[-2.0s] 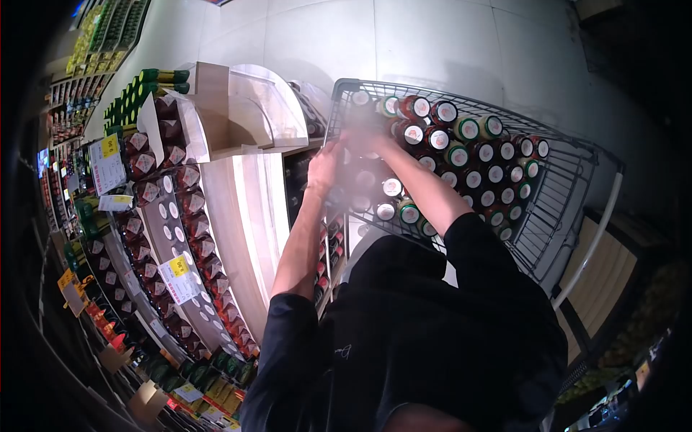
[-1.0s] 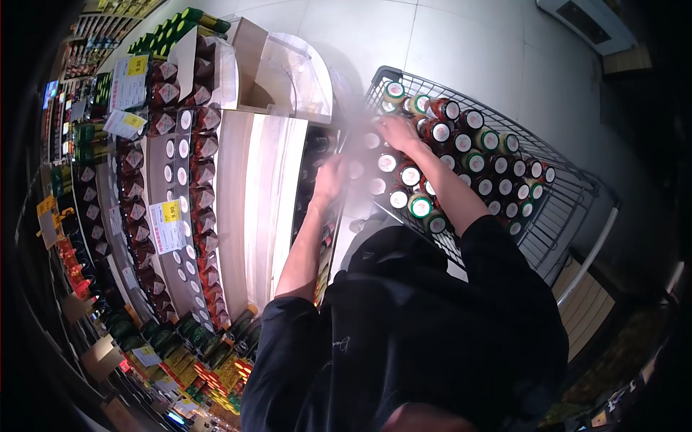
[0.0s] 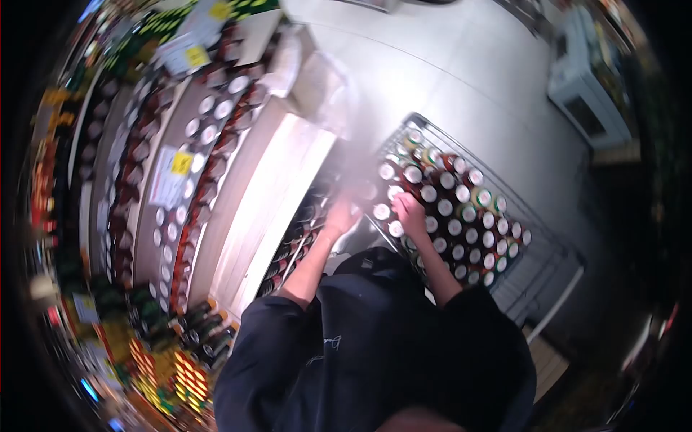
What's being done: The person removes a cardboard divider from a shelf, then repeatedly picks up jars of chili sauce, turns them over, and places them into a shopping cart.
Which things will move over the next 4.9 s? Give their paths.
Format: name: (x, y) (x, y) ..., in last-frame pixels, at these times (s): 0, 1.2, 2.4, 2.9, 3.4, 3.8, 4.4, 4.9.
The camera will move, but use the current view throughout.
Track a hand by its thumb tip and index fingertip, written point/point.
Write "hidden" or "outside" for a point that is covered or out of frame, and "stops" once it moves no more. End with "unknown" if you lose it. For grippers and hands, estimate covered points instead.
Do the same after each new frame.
long cardboard divider strip: hidden (63, 174) (67, 149) (78, 136) (56, 188) (61, 216) (79, 210) (78, 215)
short torn cardboard piece: hidden (75, 112) (75, 112) (89, 88) (69, 147) (70, 164) stops
left hand: (363, 210)/(354, 188) (204, 278)/(209, 267) (61, 173)/(67, 173) (73, 167)/(75, 178) (49, 219)/(51, 216) (55, 251)/(57, 249) (67, 242)/(70, 240) (66, 224)/(65, 229)
right hand: (397, 200)/(397, 197) (256, 236)/(258, 235) (262, 243)/(265, 241) (271, 243)/(273, 239) (275, 242)/(277, 238) (273, 237)/(275, 236) (279, 242)/(283, 240) (288, 243)/(290, 241)

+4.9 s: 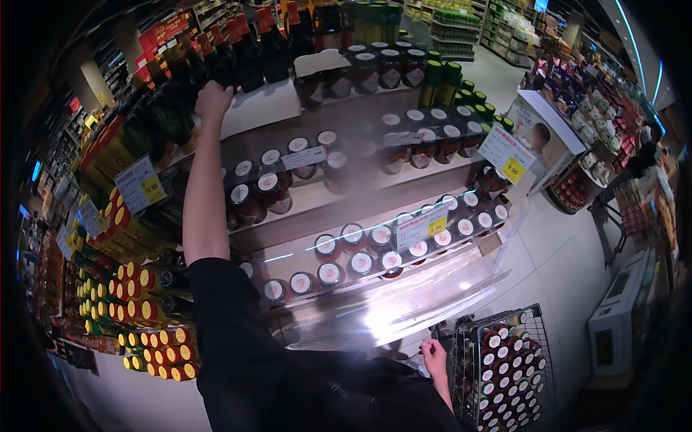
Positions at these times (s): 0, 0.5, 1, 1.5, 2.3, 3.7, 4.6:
short torn cardboard piece: (321, 62) (322, 63) (247, 96) (222, 115) (221, 119) hidden hidden
chili sauce jar with white lid: (310, 90) (310, 90) (310, 90) (310, 90) (311, 88) (533, 324) (571, 363)
left hand: (230, 90)/(219, 90) (300, 72)/(301, 82) (224, 99)/(229, 105) (240, 113)/(226, 116) (317, 75)/(296, 71) (566, 302)/(557, 291) (597, 349)/(597, 341)
right hand: (424, 345)/(424, 343) (425, 344)/(425, 343) (424, 344)/(424, 343) (422, 345)/(423, 343) (425, 346)/(427, 344) (553, 353)/(526, 335) (577, 382)/(571, 367)

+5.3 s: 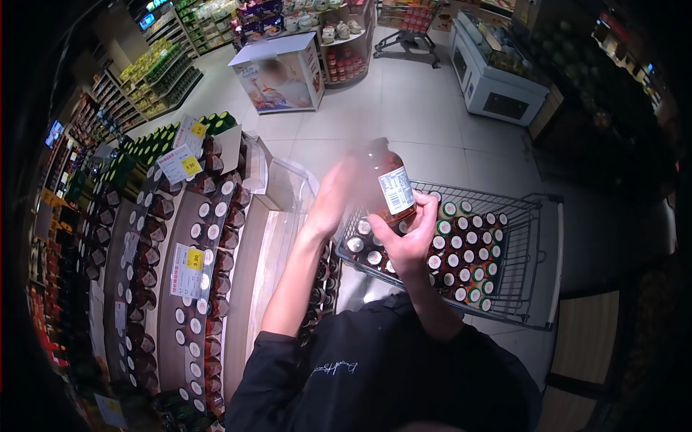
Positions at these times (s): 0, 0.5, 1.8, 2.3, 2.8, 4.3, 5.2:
chili sauce jar with white lid: (387, 183) (378, 193) (398, 200) (373, 196) (380, 207) (376, 214) hidden
left hand: (351, 162)/(367, 154) (346, 152)/(387, 151) (417, 193)/(399, 175) (373, 197)/(367, 179) (366, 214)/(370, 202) (370, 217)/(368, 204) (333, 231)/(334, 228)
right hand: (368, 219)/(403, 193) (357, 227)/(407, 198) (401, 213)/(413, 189) (375, 200)/(378, 180) (373, 215)/(374, 202) (380, 210)/(380, 208) (371, 211)/(376, 212)

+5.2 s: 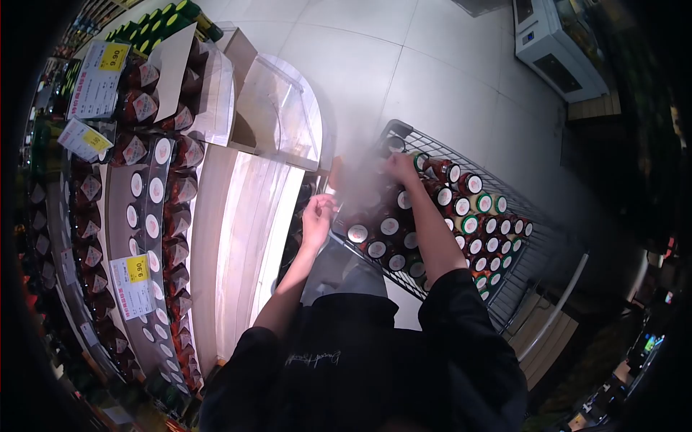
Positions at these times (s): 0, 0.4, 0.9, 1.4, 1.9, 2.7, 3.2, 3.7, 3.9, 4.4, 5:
chili sauce jar with white lid: hidden hidden hidden hidden hidden hidden (45, 304) (46, 283) hidden (75, 376) outside
left hand: (328, 202)/(331, 197) (329, 207)/(330, 203) (332, 207)/(331, 202) (341, 223)/(340, 215) (350, 272)/(344, 260) (116, 353)/(108, 340) unknown
right hand: (384, 165)/(390, 166) (372, 170)/(396, 151) (374, 169)/(392, 154) (422, 180)/(420, 177) (408, 233)/(403, 229) (209, 320)/(212, 314) (208, 324)/(210, 321) (265, 296)/(264, 296) (266, 295)/(266, 294) (192, 362)/(195, 358) (181, 403)/(166, 390)

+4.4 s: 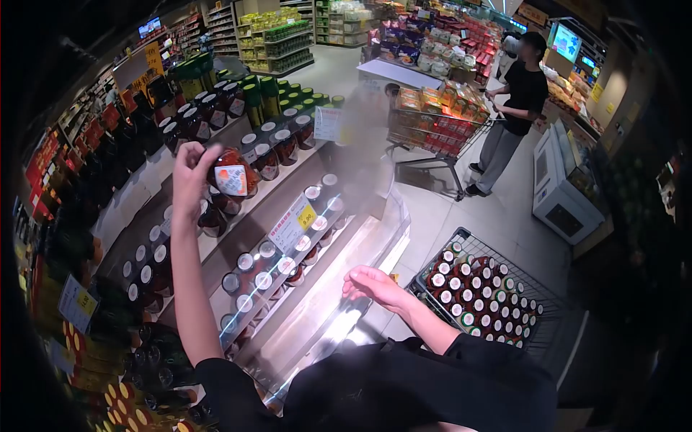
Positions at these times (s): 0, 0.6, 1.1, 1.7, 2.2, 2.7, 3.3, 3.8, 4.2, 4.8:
chili sauce jar with white lid: (230, 175) (351, 260) (342, 282) (340, 289) (361, 296) (389, 281) (523, 252) (512, 282) (493, 264) (488, 239)
left hand: (215, 146)/(204, 151) (351, 218)/(342, 219) (342, 230)/(333, 227) (318, 235)/(324, 225) (323, 253)/(352, 238) (344, 239)/(379, 228) (494, 217)/(508, 227) (496, 275)/(488, 269) (487, 270)/(479, 258) (476, 248)/(481, 234)
right hand: (353, 273)/(345, 280) (382, 255)/(339, 265) (376, 271)/(329, 291) (370, 287)/(334, 289) (347, 313)/(381, 278) (372, 305)/(404, 267) (484, 280)/(511, 258) (495, 303)/(503, 283) (480, 286)/(487, 271) (487, 253)/(489, 248)

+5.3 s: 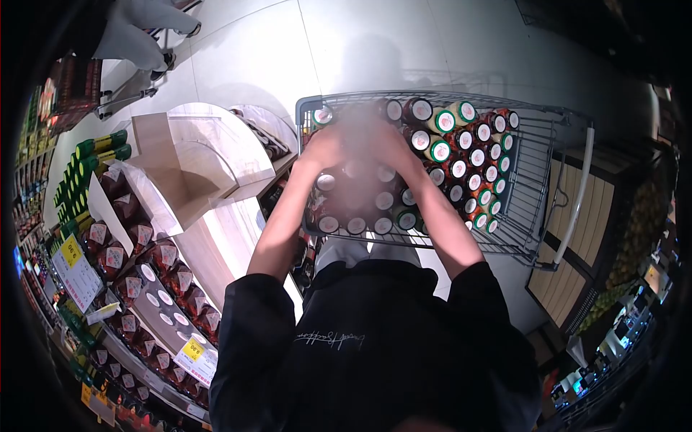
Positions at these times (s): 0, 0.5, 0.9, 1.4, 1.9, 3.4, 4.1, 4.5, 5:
chili sauce jar with white lid: (348, 138) (344, 130) (346, 121) (341, 119) (342, 118) (365, 120) stops
left hand: (351, 146)/(352, 125) (354, 141)/(340, 119) (353, 127)/(347, 99) (352, 123)/(331, 101) (352, 123)/(332, 104) (368, 135)/(364, 105) (352, 130)/(340, 110) (342, 144)/(338, 133) (336, 255)/(329, 245)
right hand: (366, 138)/(361, 122) (370, 132)/(362, 115) (372, 130)/(371, 109) (393, 119)/(399, 104) (376, 133)/(382, 118) (385, 118)/(397, 99) (427, 131)/(432, 125) (414, 187)/(416, 181) (401, 231)/(397, 222)

